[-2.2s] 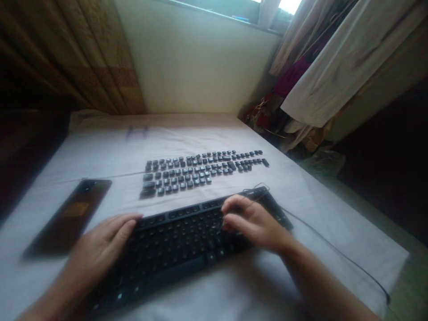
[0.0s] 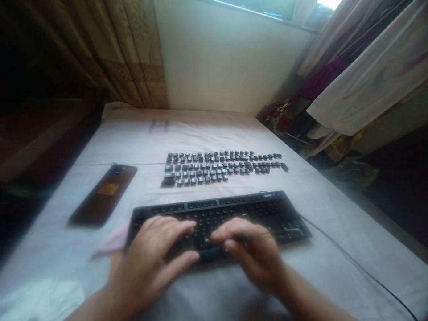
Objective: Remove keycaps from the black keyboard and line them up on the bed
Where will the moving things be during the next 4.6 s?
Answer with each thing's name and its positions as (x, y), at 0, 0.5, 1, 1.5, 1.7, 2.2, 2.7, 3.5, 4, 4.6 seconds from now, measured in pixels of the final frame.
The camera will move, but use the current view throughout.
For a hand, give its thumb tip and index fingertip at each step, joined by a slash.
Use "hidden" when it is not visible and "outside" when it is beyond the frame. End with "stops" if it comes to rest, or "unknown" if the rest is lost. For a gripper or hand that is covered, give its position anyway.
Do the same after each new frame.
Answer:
wire keycap puller: (241, 238) (241, 247) (231, 251) (257, 216) hidden hidden hidden (267, 205) (263, 223) (257, 226)
small black keycap: (207, 241) (198, 248) (196, 247) (225, 209) (236, 177) (231, 177) stops
left hand: (191, 251)/(193, 227) (197, 255)/(200, 249) (195, 251)/(198, 245) (183, 245)/(187, 231) (181, 238)/(185, 227) (183, 237)/(187, 226) (178, 235)/(183, 222) (167, 217)/(167, 203) stops
right hand: (227, 243)/(220, 241) (218, 250)/(210, 247) (202, 256)/(201, 245) (228, 211)/(223, 206) (239, 181)/(235, 177) (234, 179)/(229, 175) (243, 169)/(240, 171) (250, 212)/(250, 210) (247, 231)/(240, 234) (243, 231)/(236, 236)

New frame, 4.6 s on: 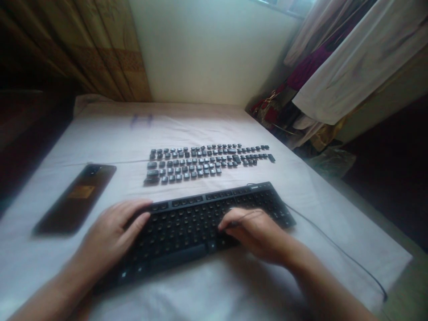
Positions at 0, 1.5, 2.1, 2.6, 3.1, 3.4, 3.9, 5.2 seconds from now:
wire keycap puller: (241, 219) (230, 238) (220, 253) hidden hidden hidden (279, 190) (265, 222)
small black keycap: (219, 232) (188, 239) (183, 253) (229, 171) (224, 170) stops
left hand: (148, 216)/(151, 203) (181, 257)/(187, 239) (183, 258)/(183, 256) (159, 234)/(160, 219) (154, 230)/(157, 217) (153, 229)/(156, 216) (149, 222)/(152, 205) (149, 224)/(152, 206)
right hand: (227, 226)/(220, 231) (212, 240)/(201, 237) (191, 259)/(184, 252) (232, 177)/(228, 174) (228, 171)/(223, 168) (229, 170)/(225, 168) (279, 170)/(259, 190) (243, 224)/(243, 222)

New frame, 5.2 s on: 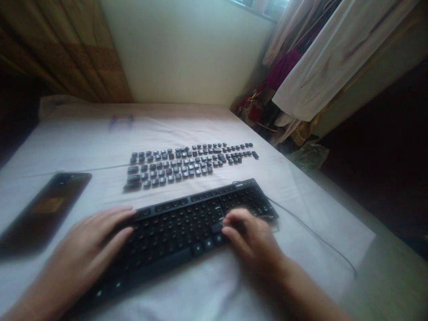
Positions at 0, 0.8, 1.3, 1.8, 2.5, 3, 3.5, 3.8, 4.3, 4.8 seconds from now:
wire keycap puller: (247, 220) (246, 215) (258, 205) (255, 215) (224, 214) (223, 226) hidden hidden hidden (281, 167)
long black keycap: (217, 227) (217, 227) (227, 225) (222, 230) (188, 228) (185, 230) (215, 178) (218, 169) stops
left hand: (129, 234)/(133, 214) (132, 230)/(137, 212) (134, 230)/(138, 211) (154, 246)/(157, 223) (178, 238)/(179, 231) (177, 234)/(177, 230) (175, 232)/(176, 207) (173, 236)/(177, 212) (168, 228)/(173, 208) (168, 240)/(171, 205)
right hand: (227, 224)/(226, 222) (224, 213)/(226, 219) (240, 200)/(239, 210) (229, 211)/(229, 221) (215, 206)/(205, 212) (197, 228)/(191, 217) (222, 182)/(216, 179) (225, 170)/(221, 167) (226, 170)/(220, 166) (283, 154)/(255, 173)

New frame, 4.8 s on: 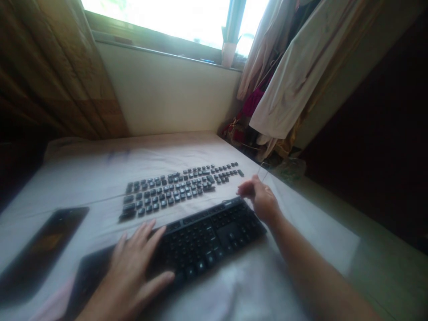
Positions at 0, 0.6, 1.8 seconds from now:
wire keycap puller: (255, 185) (247, 207) (241, 220)
left hand: (163, 268)/(164, 230) (154, 288)/(166, 233) (158, 285)/(167, 232)
right hand: (253, 174)/(237, 191) (236, 219)/(235, 212) (234, 230)/(231, 234)

